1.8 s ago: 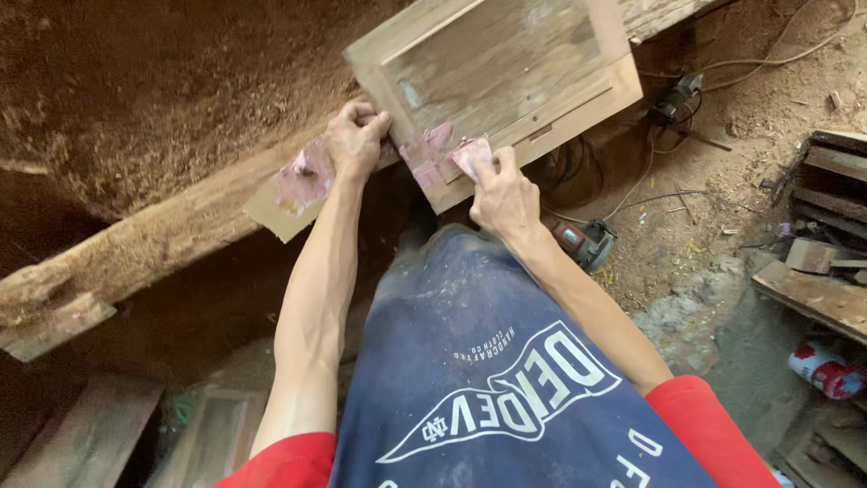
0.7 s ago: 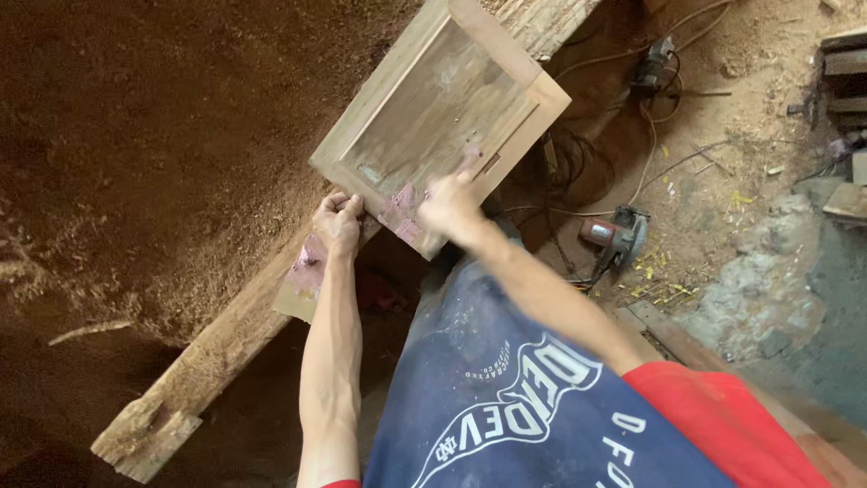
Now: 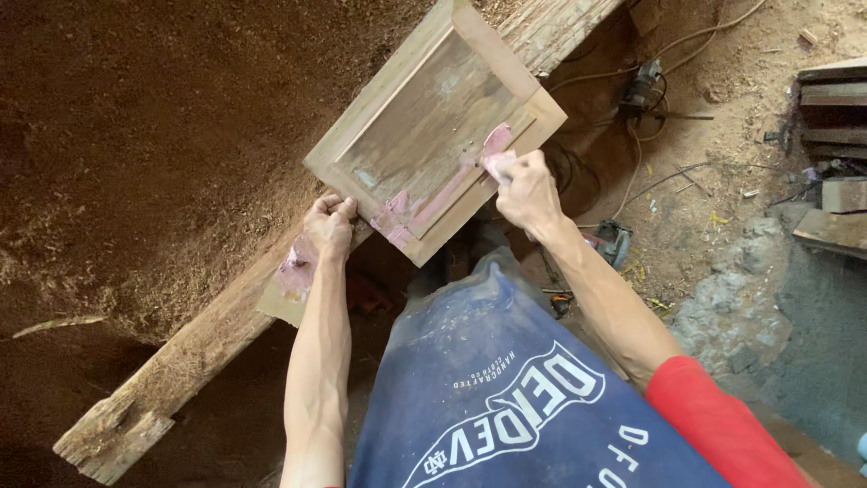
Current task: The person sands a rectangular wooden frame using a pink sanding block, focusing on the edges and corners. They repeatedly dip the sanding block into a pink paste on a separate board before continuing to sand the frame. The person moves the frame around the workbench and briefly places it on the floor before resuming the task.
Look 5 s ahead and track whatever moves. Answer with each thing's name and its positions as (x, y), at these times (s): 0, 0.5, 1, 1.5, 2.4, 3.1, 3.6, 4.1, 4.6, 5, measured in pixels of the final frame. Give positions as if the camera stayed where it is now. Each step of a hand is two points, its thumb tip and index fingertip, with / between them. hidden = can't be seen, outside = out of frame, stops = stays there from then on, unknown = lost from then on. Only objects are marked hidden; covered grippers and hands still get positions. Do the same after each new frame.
putty knife with pink filler on its blade: (507, 176) (456, 218) (533, 144) (573, 102) (563, 71) (576, 68) (573, 65) (563, 76) (562, 117) (542, 132)
right hand: (507, 182)/(497, 169) (452, 204)/(448, 203) (537, 161)/(522, 142) (573, 111)/(556, 98) (562, 84)/(543, 72) (587, 93)/(545, 91) (593, 85)/(552, 83) (558, 85)/(539, 79) (560, 127)/(543, 112) (539, 141)/(534, 130)

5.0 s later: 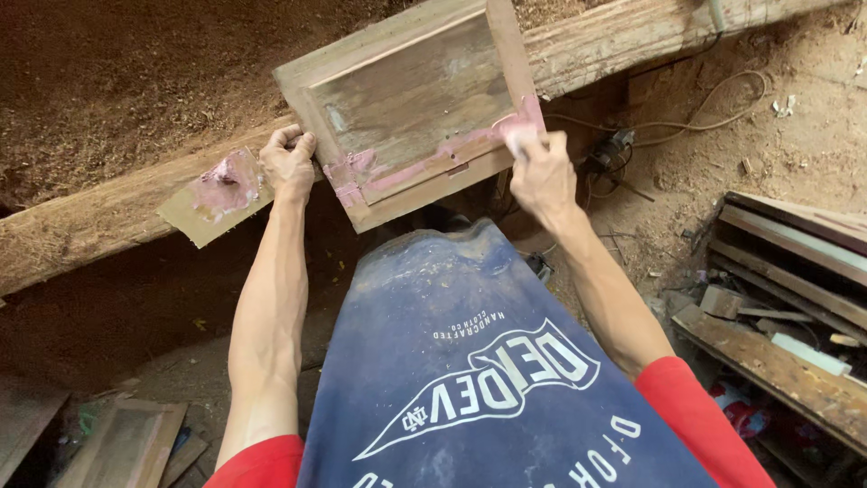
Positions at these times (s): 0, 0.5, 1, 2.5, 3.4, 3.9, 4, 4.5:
putty knife with pink filler on its blade: (527, 150) (486, 173) (458, 178) (380, 190) (333, 173) (354, 227) (354, 232) (392, 206)
right hand: (521, 157)/(520, 145) (481, 177)/(478, 166) (453, 192)/(452, 176) (377, 191)/(381, 191) (335, 175)/(329, 161) (351, 235)/(353, 223) (352, 239)/(351, 225) (404, 226)/(370, 202)

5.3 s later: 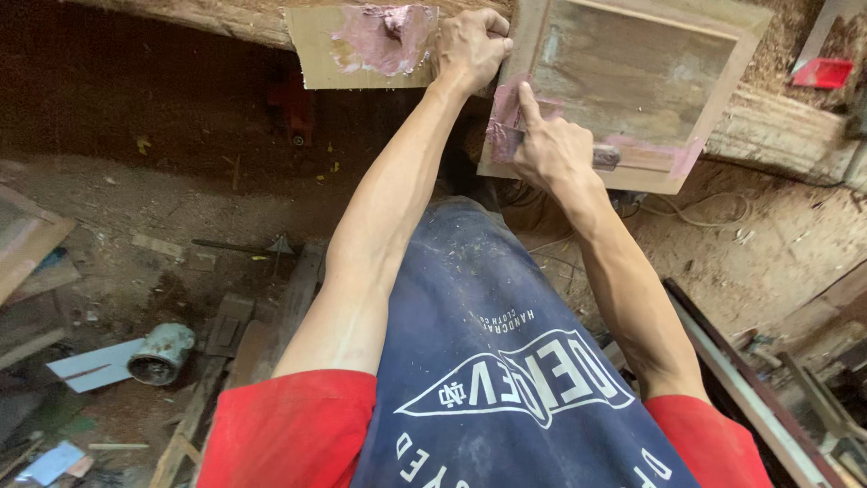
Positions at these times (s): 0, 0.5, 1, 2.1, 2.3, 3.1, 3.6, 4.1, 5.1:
putty knife with pink filler on its blade: (547, 149) (532, 209) (516, 181) (598, 205) (614, 206) (614, 200) (621, 207) (668, 183) (665, 174)
left hand: (506, 41)/(505, 34) (505, 43)/(503, 29) (502, 40)/(500, 30) (496, 43)/(494, 33) (492, 41)/(491, 32) (493, 42)/(489, 31) (486, 39)/(480, 28) (490, 38)/(485, 29) (489, 47)/(483, 34)
right hand: (534, 143)/(530, 81) (513, 196)/(513, 149) (516, 194)/(518, 152) (588, 212)/(604, 198) (602, 216)/(623, 199) (602, 205)/(617, 189) (613, 209)/(621, 197) (657, 188)/(675, 175) (669, 173)/(671, 155)

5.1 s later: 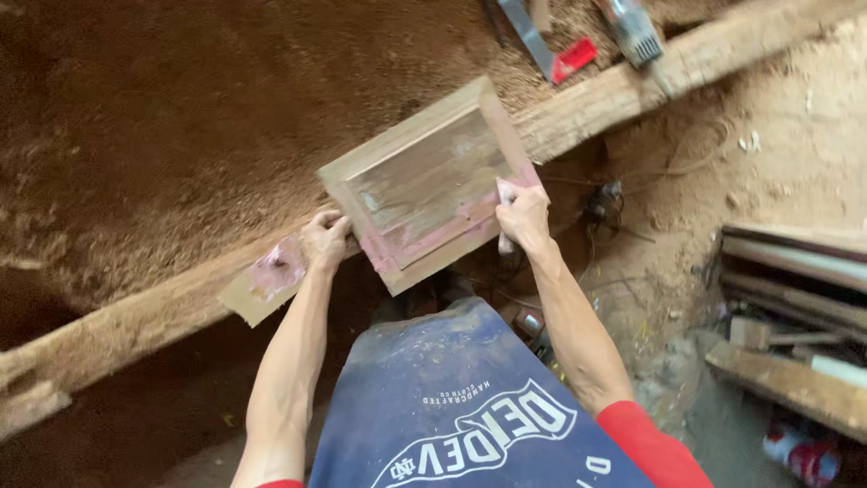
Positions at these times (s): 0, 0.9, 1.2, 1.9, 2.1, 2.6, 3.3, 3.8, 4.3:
putty knife with pink filler on its blade: (507, 207) (449, 109) (398, 107) (387, 102) (381, 121) (489, 66) (447, 92) (395, 261) (384, 264)
left hand: (345, 221)/(341, 216) (358, 246)/(348, 243) (407, 299)/(399, 302) (409, 290)/(412, 291) (409, 290)/(411, 291) (407, 291)/(412, 293) (408, 290)/(401, 289) stops
right hand: (507, 205)/(500, 193) (444, 118)/(429, 103) (413, 114)/(387, 128) (395, 109)/(371, 123) (391, 127)/(372, 144) (493, 86)/(474, 98) (436, 83)/(425, 86) (401, 265)/(381, 249) (379, 275)/(380, 262)

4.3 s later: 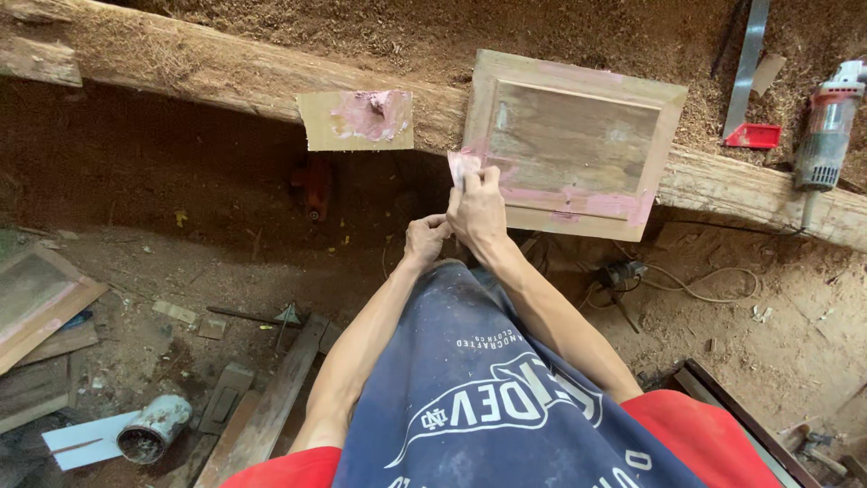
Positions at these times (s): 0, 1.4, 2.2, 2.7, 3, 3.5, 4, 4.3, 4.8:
putty knife with pink filler on its blade: (469, 182) (507, 202) (489, 194) (462, 208) (466, 187) (569, 220) (533, 218) (572, 250) (569, 241)
right hand: (457, 189)/(466, 178) (496, 209)/(504, 188) (486, 192)/(489, 185) (457, 206)/(462, 196) (460, 188)/(466, 181) (560, 225)/(567, 209) (529, 214)/(535, 205) (565, 257)/(574, 240) (562, 247)/(570, 230)

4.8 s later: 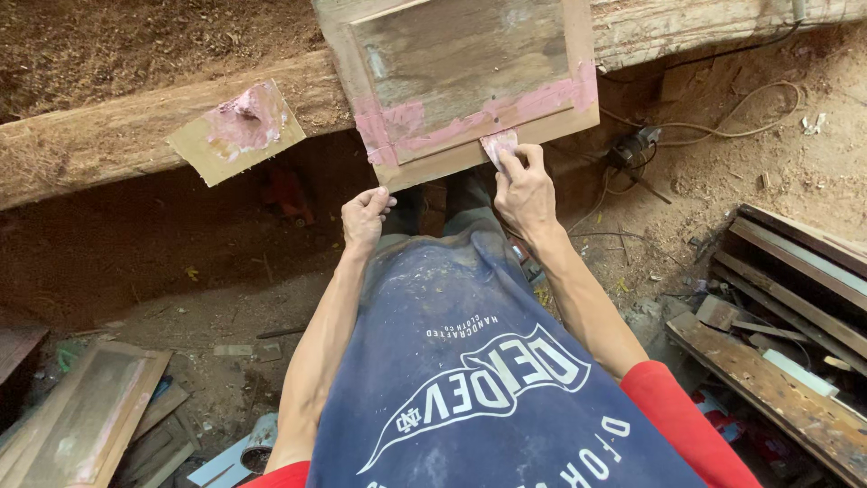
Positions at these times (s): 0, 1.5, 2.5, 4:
putty knife with pink filler on its blade: (505, 164) (507, 161) (506, 177) (497, 139)
right hand: (500, 174)/(500, 152) (499, 173)/(499, 151) (503, 201)/(485, 180) (500, 131)/(499, 137)

